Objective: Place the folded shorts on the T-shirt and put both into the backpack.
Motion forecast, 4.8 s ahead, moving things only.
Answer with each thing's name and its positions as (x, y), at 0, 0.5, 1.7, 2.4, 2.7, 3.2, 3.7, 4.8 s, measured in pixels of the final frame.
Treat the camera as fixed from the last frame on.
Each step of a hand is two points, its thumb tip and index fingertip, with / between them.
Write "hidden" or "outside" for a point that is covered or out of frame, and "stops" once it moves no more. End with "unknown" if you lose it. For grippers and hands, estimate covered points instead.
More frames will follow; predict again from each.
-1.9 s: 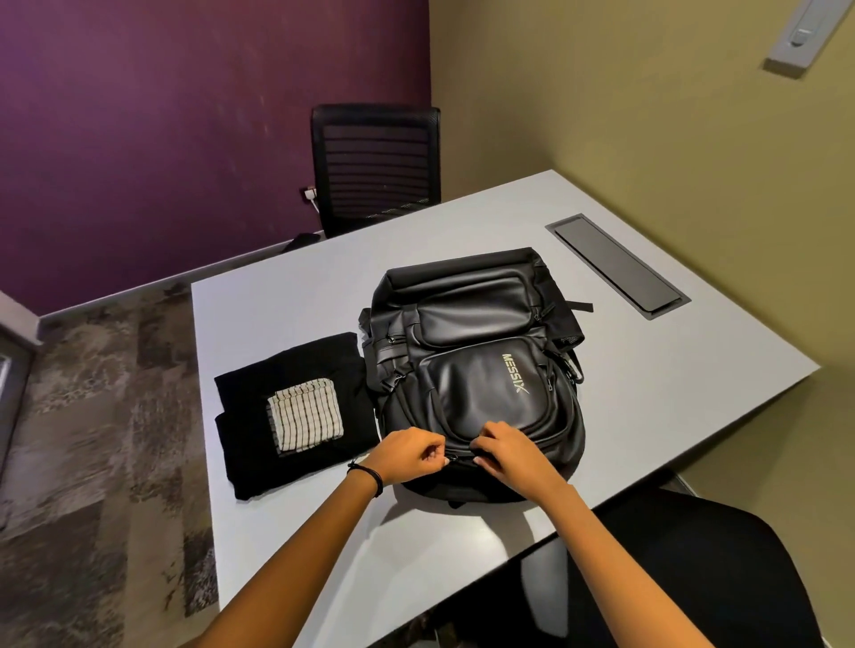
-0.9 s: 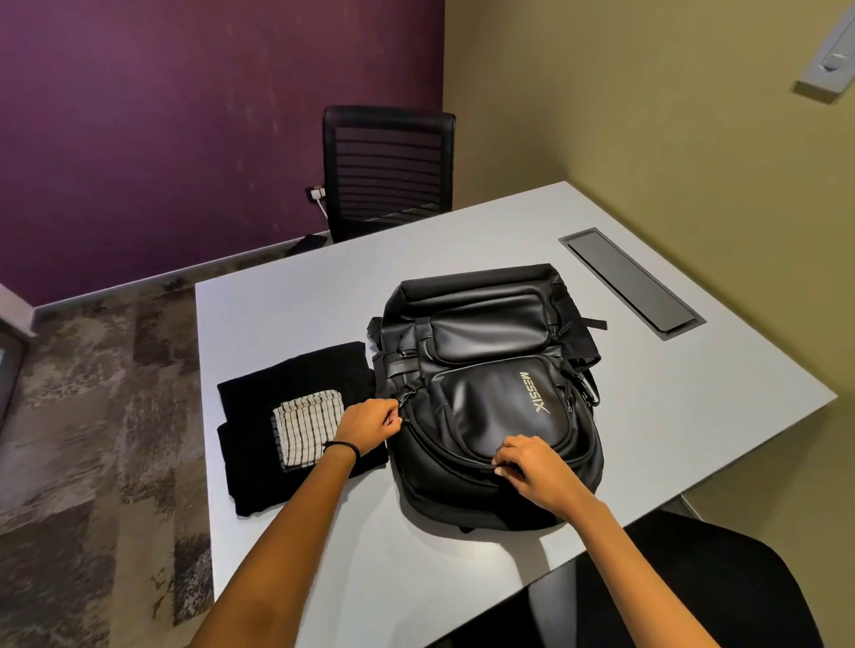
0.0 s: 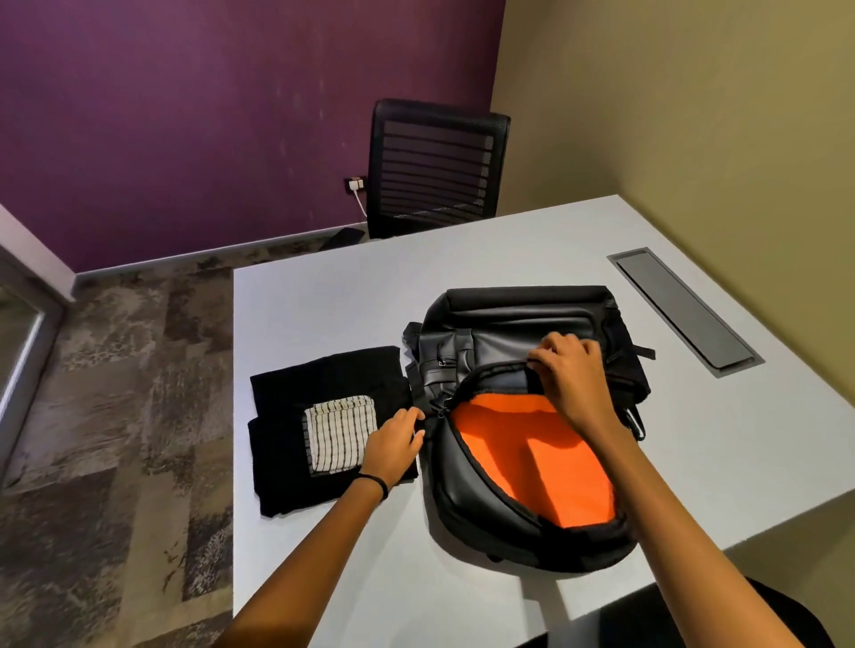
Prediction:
black leather backpack: (526, 412) (534, 415) (546, 408) stops
folded striped shorts: (339, 433) (339, 433) (339, 433) (337, 431) (334, 429) (331, 431) (328, 434) (318, 435)
left hand: (422, 427)/(421, 414) (334, 437)/(333, 417) (291, 444)/(253, 427) (291, 424)/(263, 422) (296, 414)/(280, 415) (312, 427)/(277, 416) (303, 434)/(272, 422) (287, 417)/(268, 411)
right hand: (536, 366)/(533, 364) (511, 370)/(514, 374) (397, 435)/(384, 414) (344, 454)/(348, 417) (329, 450)/(343, 419) (328, 454)/(328, 426) (356, 403)/(354, 372) (343, 401)/(358, 394)

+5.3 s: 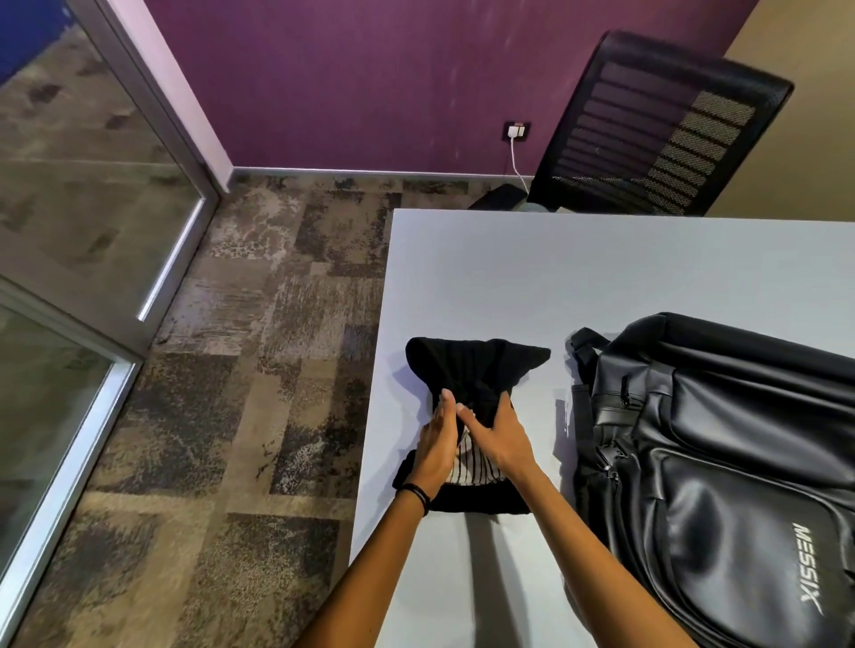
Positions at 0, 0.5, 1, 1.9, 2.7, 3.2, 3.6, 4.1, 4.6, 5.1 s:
folded black T-shirt: (472, 413) (469, 418) (469, 421) (473, 433) (497, 410) (644, 421) (793, 546) outside outside outside
folded striped shorts: (470, 458) (483, 474) (484, 481) hidden hidden hidden hidden hidden hidden hidden
left hand: (450, 387)/(453, 390) (434, 384)/(450, 399) (443, 386)/(453, 404) (436, 428)/(451, 425) (474, 396)/(475, 382) (619, 416)/(609, 389) (737, 517)/(741, 491) outside/(776, 633) (718, 628)/(802, 622) (812, 575)/outside
right hand: (454, 399)/(484, 385) (440, 415)/(503, 379) (442, 420)/(503, 380) (472, 430)/(484, 414) (509, 411)/(522, 410) (659, 436)/(691, 449) (825, 573)/outside outside outside outside

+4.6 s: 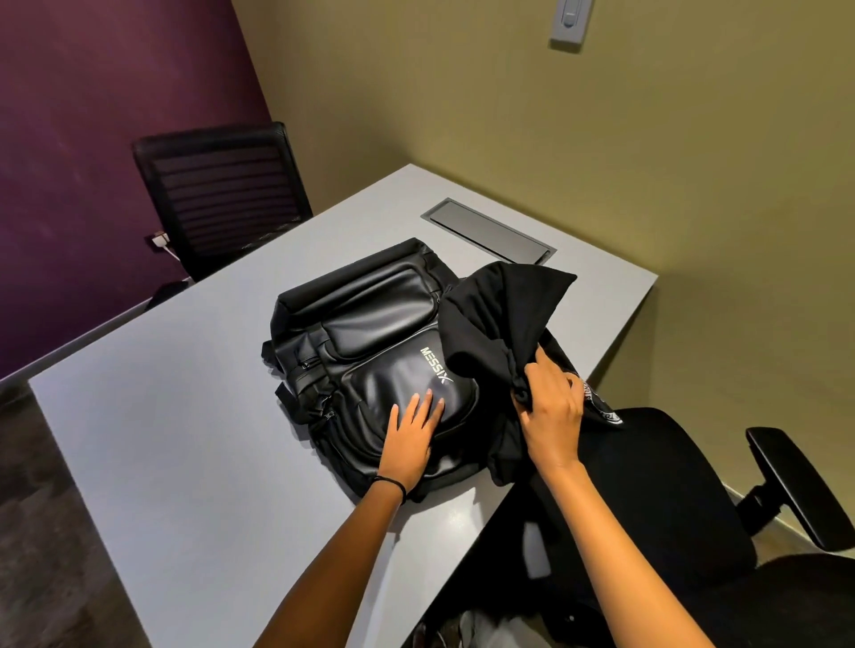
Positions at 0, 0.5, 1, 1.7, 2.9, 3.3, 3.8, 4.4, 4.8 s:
folded black T-shirt: (513, 365) (513, 364) (485, 342) (437, 342) (409, 386) (405, 389) (409, 400) (404, 402) (405, 406)
folded striped shorts: hidden hidden hidden hidden (463, 372) (447, 376) (425, 381) (413, 386) (417, 386)
left hand: (421, 438)/(438, 394) (405, 368)/(416, 342) (369, 300)/(370, 288) (355, 256)/(363, 261) (365, 256)/(385, 224) (355, 251)/(375, 228) (363, 267)/(379, 247) (367, 269)/(376, 255) (366, 249)/(371, 243)
right hand: (516, 382)/(523, 379) (525, 380)/(530, 377) (498, 353)/(500, 353) (447, 362)/(450, 354) (397, 370)/(402, 342) (398, 358)/(418, 357) (445, 344)/(448, 338) (414, 361)/(422, 358) (422, 353)/(438, 339)

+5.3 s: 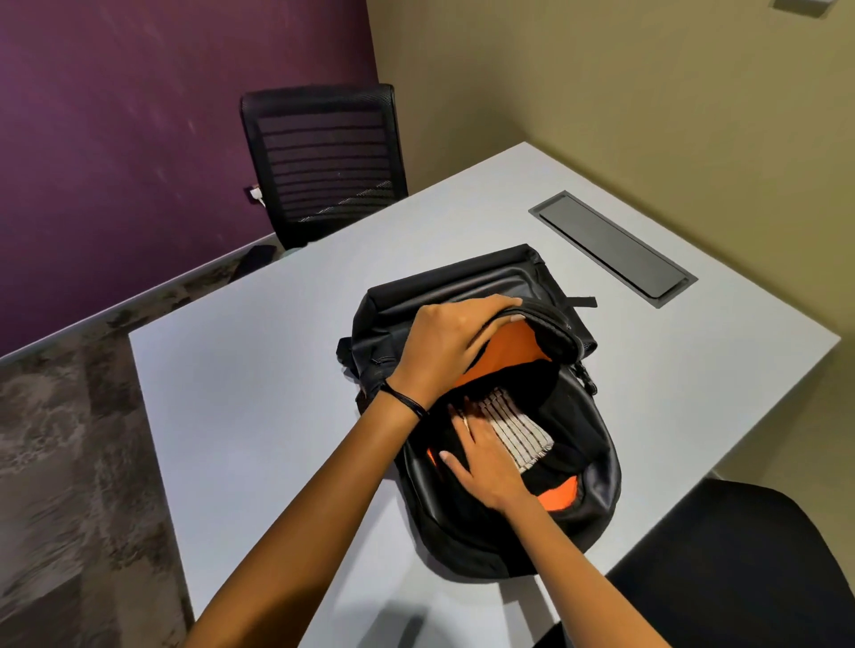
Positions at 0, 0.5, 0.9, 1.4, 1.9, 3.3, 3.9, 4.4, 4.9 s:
black leather backpack: (480, 401) (481, 390) (479, 392) (475, 398) (475, 402) (472, 418) (467, 422) stops
folded black T-shirt: (505, 454) (526, 445) (518, 453) (482, 460) (477, 460) (495, 469) stops
folded striped shorts: (514, 429) (501, 423) (498, 419) (486, 427) (487, 426) (494, 444) stops
left hand: (514, 313)/(519, 294) (538, 344)/(544, 321) (500, 320)/(504, 305) (502, 323)/(508, 307) (495, 331)/(504, 314) (503, 362)/(510, 342) (502, 386)/(508, 363) (503, 422)/(516, 392) (491, 421)/(512, 396)
right hand: (439, 445)/(451, 413) (476, 375)/(465, 379) (450, 420)/(452, 433) (513, 431)/(539, 410) (519, 428)/(549, 403) (492, 500)/(502, 500) (469, 542)/(483, 545) (456, 539)/(455, 528) (453, 525)/(480, 548)

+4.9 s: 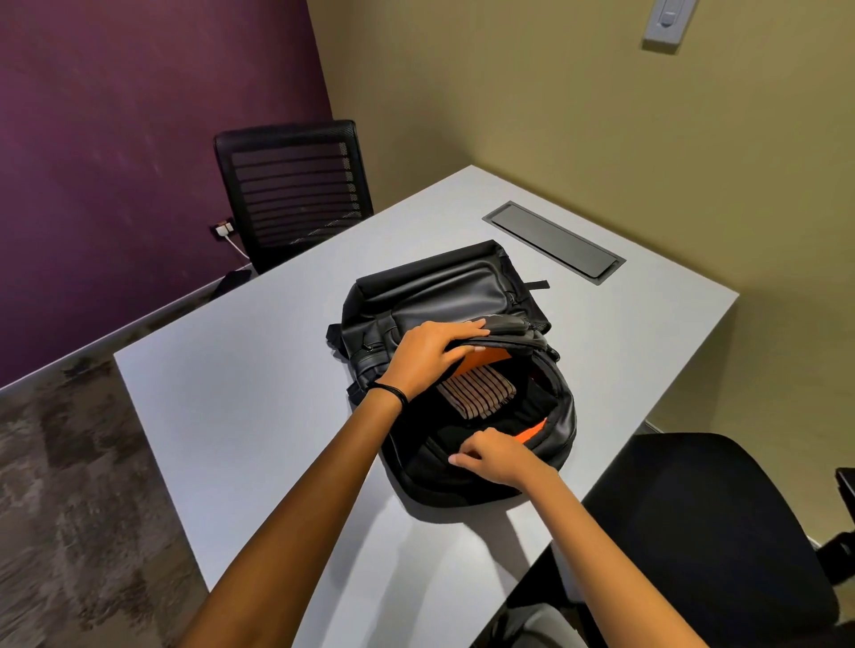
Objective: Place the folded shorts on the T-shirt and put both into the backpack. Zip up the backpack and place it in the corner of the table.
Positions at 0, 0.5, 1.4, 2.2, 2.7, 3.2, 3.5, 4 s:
left hand: (474, 347)/(488, 327) (472, 352)/(484, 332) (482, 366)/(492, 346) (467, 467)/(462, 404) (378, 424)/(372, 410) (380, 409)/(372, 401) (383, 408)/(382, 415) (373, 420)/(369, 432)
right hand: (451, 455)/(476, 471) (535, 428)/(552, 390) (558, 439)/(557, 429) (498, 408)/(479, 386) (429, 432)/(412, 415) (425, 426)/(412, 408) stops

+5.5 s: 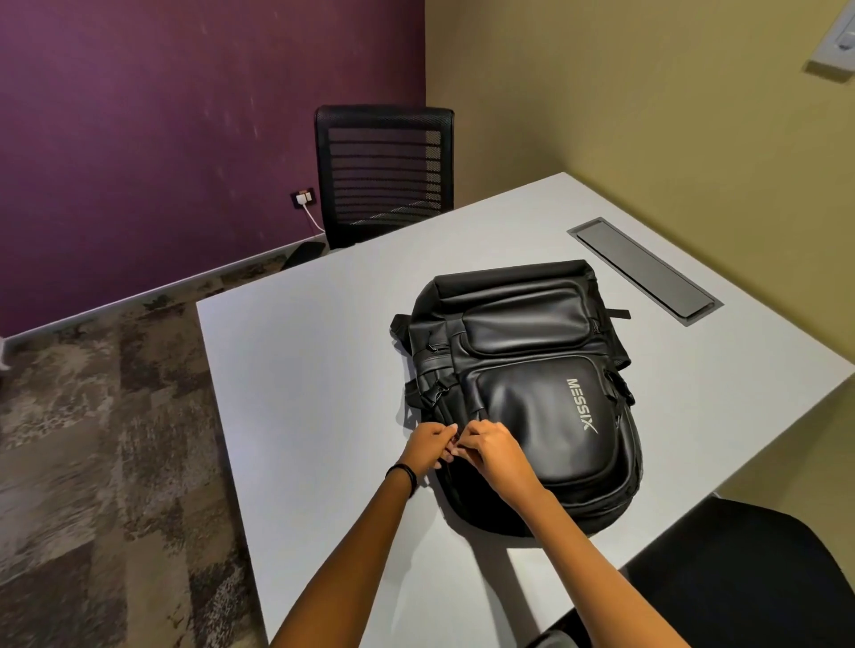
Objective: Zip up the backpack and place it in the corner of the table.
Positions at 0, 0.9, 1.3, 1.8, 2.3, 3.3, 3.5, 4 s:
black leather backpack: (520, 387) (526, 391) (527, 396) stops
left hand: (454, 425)/(454, 448) (446, 425)/(450, 439) (440, 427)/(448, 440) (458, 458)/(453, 461) (456, 463)/(449, 473) (465, 484)/(460, 479) (469, 473)/(460, 479) (469, 475)/(465, 479)
right hand: (457, 458)/(456, 453) (465, 464)/(471, 463) (491, 479)/(501, 495) (494, 498)/(480, 462) (501, 479)/(497, 475) (474, 484)/(473, 479) (477, 474)/(475, 472) (480, 474)/(475, 468)

